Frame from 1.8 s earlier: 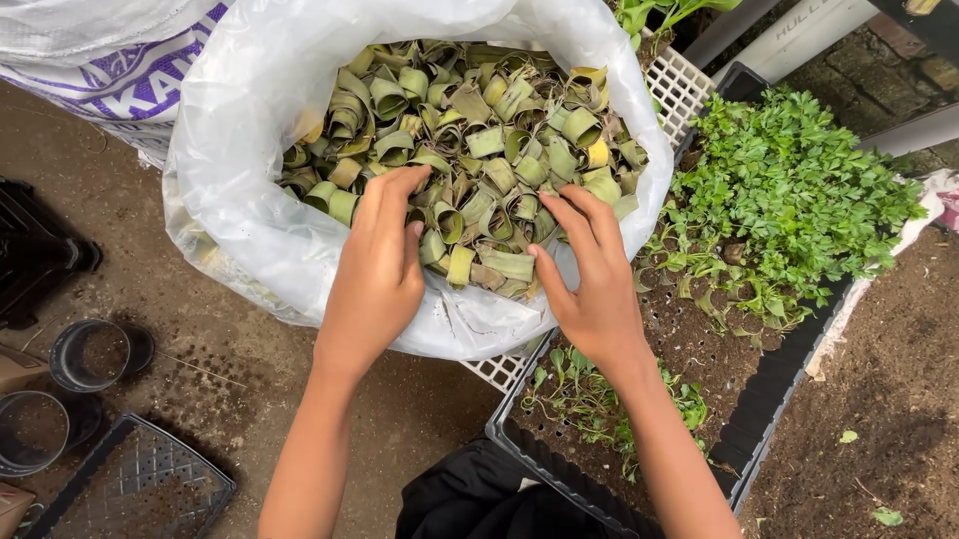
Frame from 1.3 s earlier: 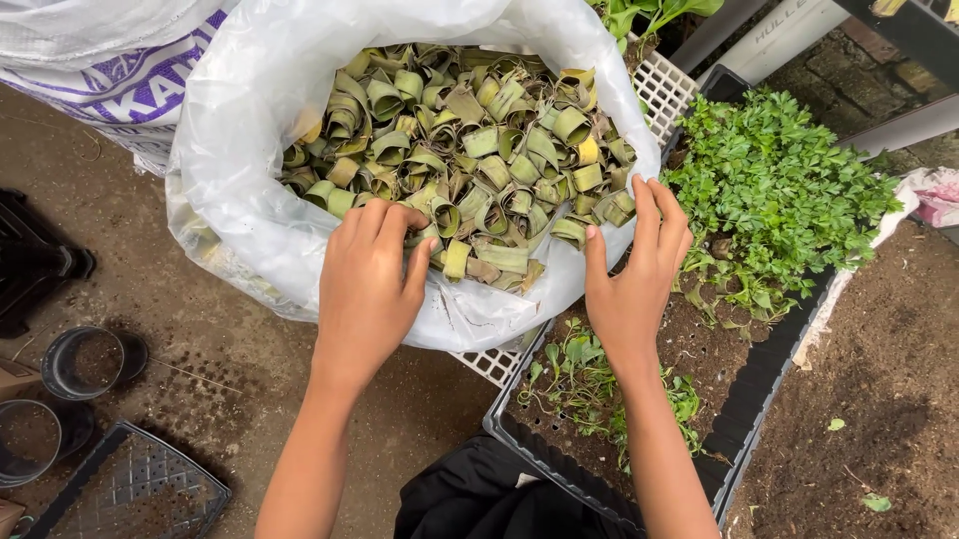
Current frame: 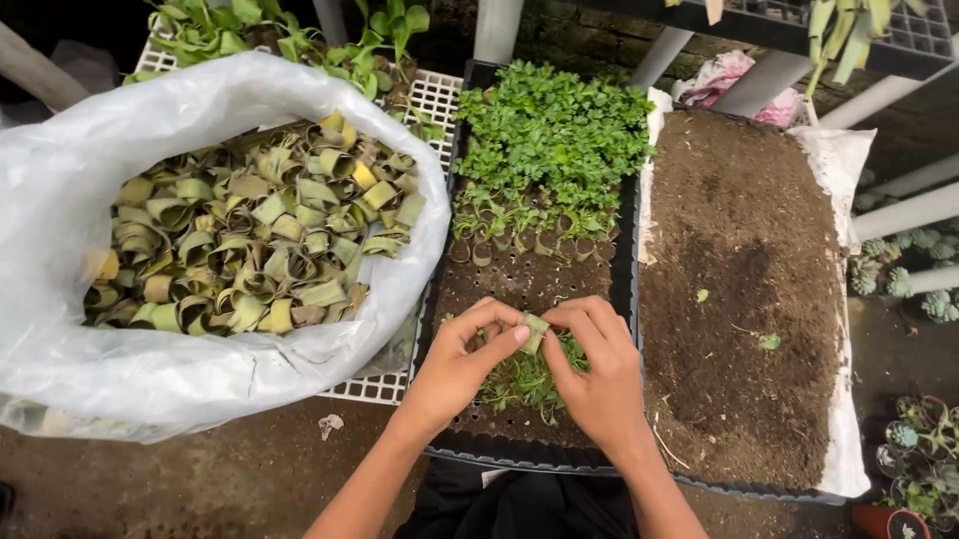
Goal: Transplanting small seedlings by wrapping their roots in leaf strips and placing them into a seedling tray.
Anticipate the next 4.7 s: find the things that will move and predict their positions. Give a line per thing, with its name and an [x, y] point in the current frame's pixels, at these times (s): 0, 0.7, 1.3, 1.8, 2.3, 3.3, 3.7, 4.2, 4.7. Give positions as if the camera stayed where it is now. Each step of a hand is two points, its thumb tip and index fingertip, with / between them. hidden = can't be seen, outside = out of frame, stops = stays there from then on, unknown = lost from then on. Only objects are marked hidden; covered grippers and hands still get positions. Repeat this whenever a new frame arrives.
green rolled leaf ring: [532, 334] [618, 389] [648, 380] [676, 323] stops
left hand: [526, 328]/[536, 335] [606, 383]/[618, 387] [636, 376]/[646, 368] [663, 351]/[673, 324] [660, 346]/[675, 321] [542, 358]/[551, 332] [505, 370]/[513, 340] [521, 366]/[530, 331] [557, 362]/[568, 320]
right hand: [547, 329]/[544, 327] [642, 389]/[628, 371] [667, 380]/[660, 368] [687, 334]/[685, 322] [678, 341]/[688, 317] [615, 359]/[624, 330] [543, 361]/[548, 333] [561, 354]/[547, 340] [590, 361]/[582, 335]

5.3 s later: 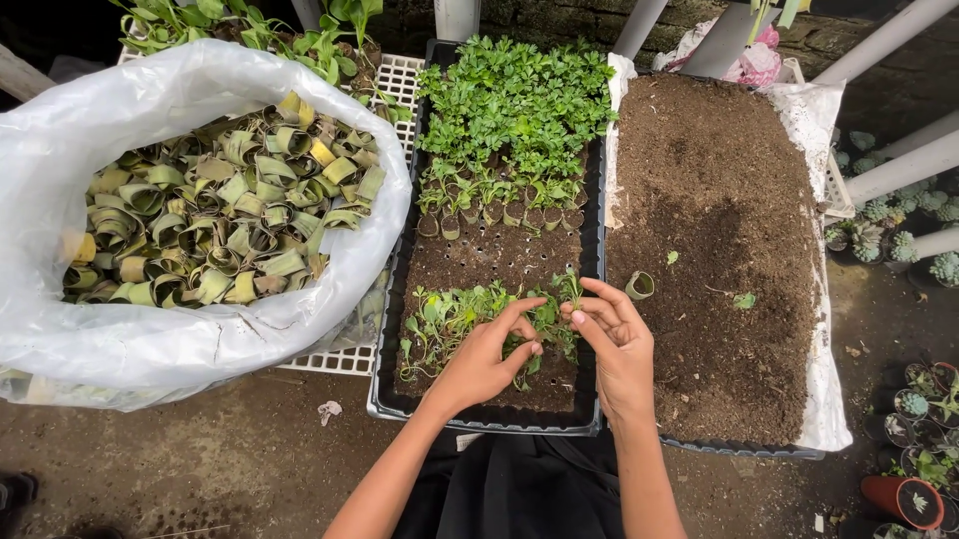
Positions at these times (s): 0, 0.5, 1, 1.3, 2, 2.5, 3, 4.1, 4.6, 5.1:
small green seedling: [568, 289] [609, 289] [604, 295] [626, 294] [611, 311] [612, 325] [628, 280] [657, 256] stops
left hand: [533, 350]/[544, 304] [529, 345]/[546, 339] [578, 349]/[589, 309] [565, 353]/[586, 359] [595, 337]/[599, 334] [618, 344]/[608, 359] [629, 295]/[628, 295] [655, 266]/[652, 264] stops
right hand: [573, 315]/[585, 280] [611, 315]/[628, 279] [606, 322]/[626, 278] [620, 317]/[643, 275] [609, 338]/[631, 291] [615, 355]/[641, 310] [659, 350]/[666, 323] [676, 305]/[675, 286] [670, 283]/[670, 263] [674, 287]/[673, 264]

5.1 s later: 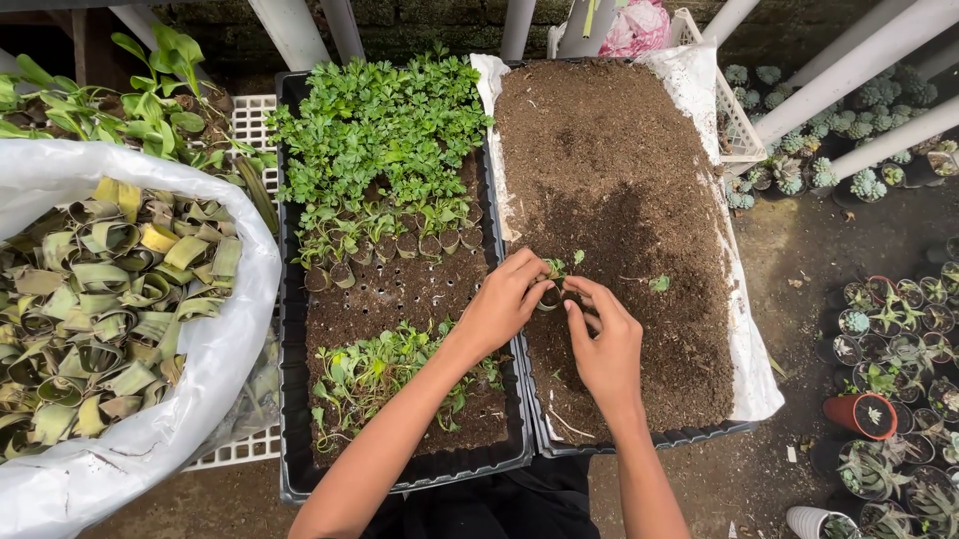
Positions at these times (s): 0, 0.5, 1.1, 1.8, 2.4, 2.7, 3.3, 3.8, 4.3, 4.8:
right hand: [571, 303]/[566, 279] [547, 318]/[552, 301] [550, 324]/[551, 307] [563, 329]/[563, 312] [574, 314]/[568, 298] [557, 304]/[553, 279] [540, 327]/[546, 296] [540, 327]/[545, 301] [545, 324]/[545, 302] [552, 324]/[544, 308]

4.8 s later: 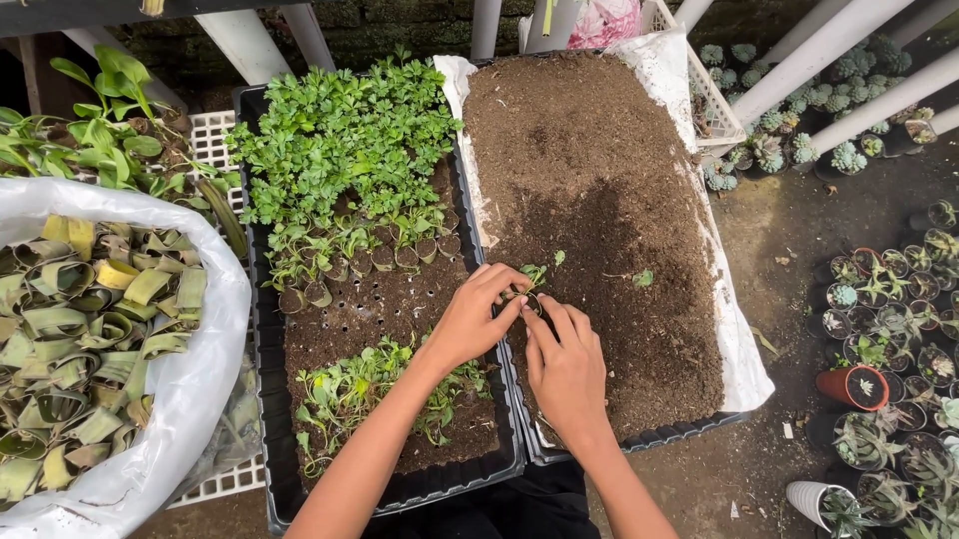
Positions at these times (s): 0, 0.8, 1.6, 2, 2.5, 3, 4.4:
right hand: [534, 332]/[525, 315] [557, 314]/[562, 287] [543, 310]/[532, 285] [551, 317]/[541, 286] [524, 336]/[529, 296] [518, 345]/[526, 303] [522, 336]/[527, 304]

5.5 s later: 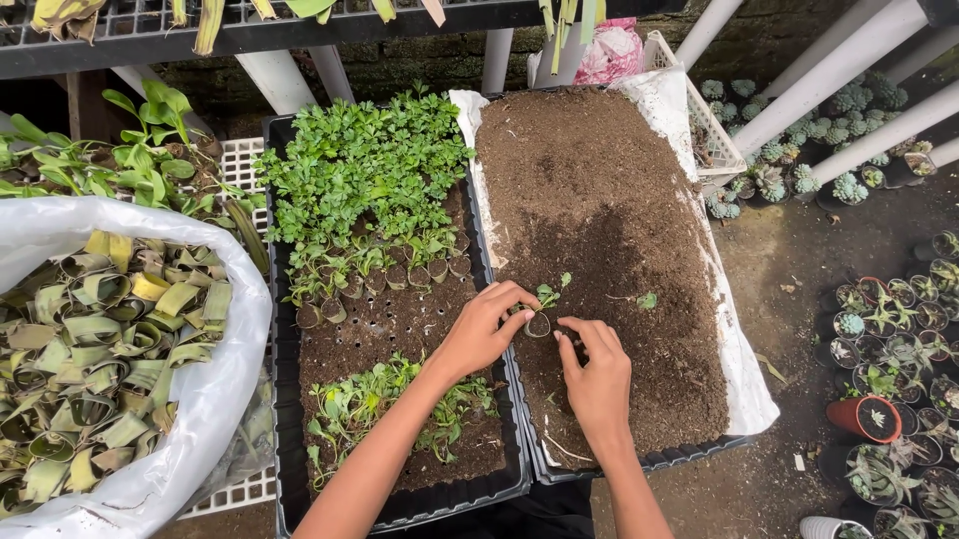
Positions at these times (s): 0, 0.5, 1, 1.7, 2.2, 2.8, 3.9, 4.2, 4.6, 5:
green rolled leaf ring: [536, 325] [536, 325] [536, 325] [536, 325] [536, 325] [536, 325] [337, 309] [343, 310] stops
small green seedling: [545, 296] [547, 297] [547, 297] [547, 296] [549, 297] [547, 296] [351, 278] stops
left hand: [532, 312]/[537, 308] [531, 311]/[537, 308] [528, 311]/[537, 309] [528, 311]/[538, 307] [533, 316]/[540, 310] [506, 305]/[525, 294] [310, 326]/[321, 299] [321, 322]/[331, 293] [323, 322]/[335, 291] [325, 330]/[339, 301]
right hand: [560, 336]/[559, 321] [547, 344]/[554, 308] [527, 361]/[543, 316] [533, 362]/[537, 319] [538, 360]/[548, 317] [528, 337]/[542, 315] [346, 322]/[349, 298] [360, 322]/[363, 300] stops

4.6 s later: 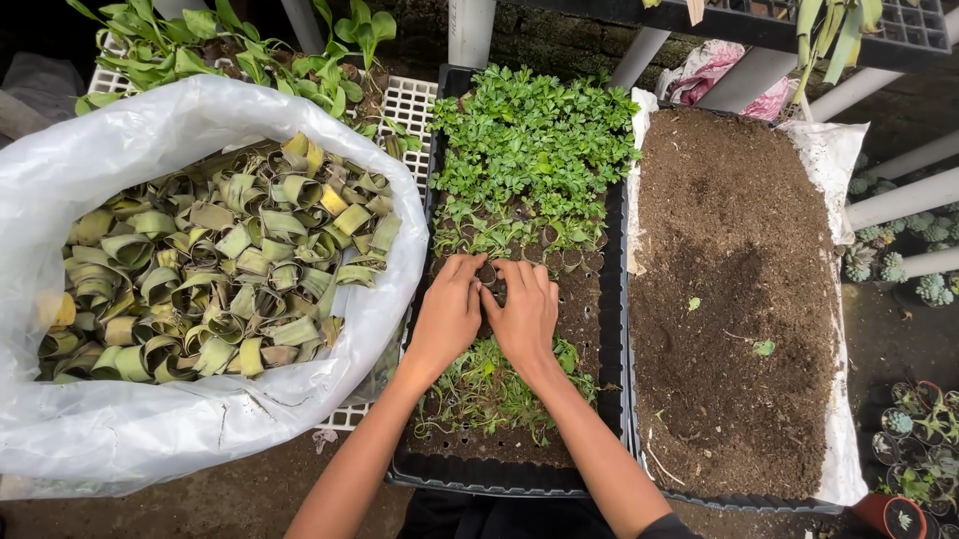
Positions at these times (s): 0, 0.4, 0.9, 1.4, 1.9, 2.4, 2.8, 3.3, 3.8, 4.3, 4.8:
yellow rolled leaf ring: [333, 199] [333, 199] [333, 199] [333, 199] [306, 223] [290, 224] [337, 267] [557, 349] [666, 358] [685, 337] [676, 335]
left hand: [471, 281]/[485, 253] [474, 288]/[492, 264] [393, 321]/[389, 308] [285, 294]/[259, 254] [289, 300]/[237, 234] [258, 257]/[270, 237] [314, 265]/[334, 274] [547, 337]/[559, 361] [675, 372]/[689, 346] [684, 348]/[686, 329] [678, 344]/[679, 326]
right hand: [487, 289]/[496, 269] [485, 291]/[494, 271] [504, 295]/[516, 269] [330, 264]/[321, 201] [314, 238]/[305, 211] [305, 232]/[288, 229] [360, 293]/[348, 305] [574, 360]/[564, 337] [677, 362]/[672, 348] [702, 347]/[697, 335] [693, 348]/[691, 330]

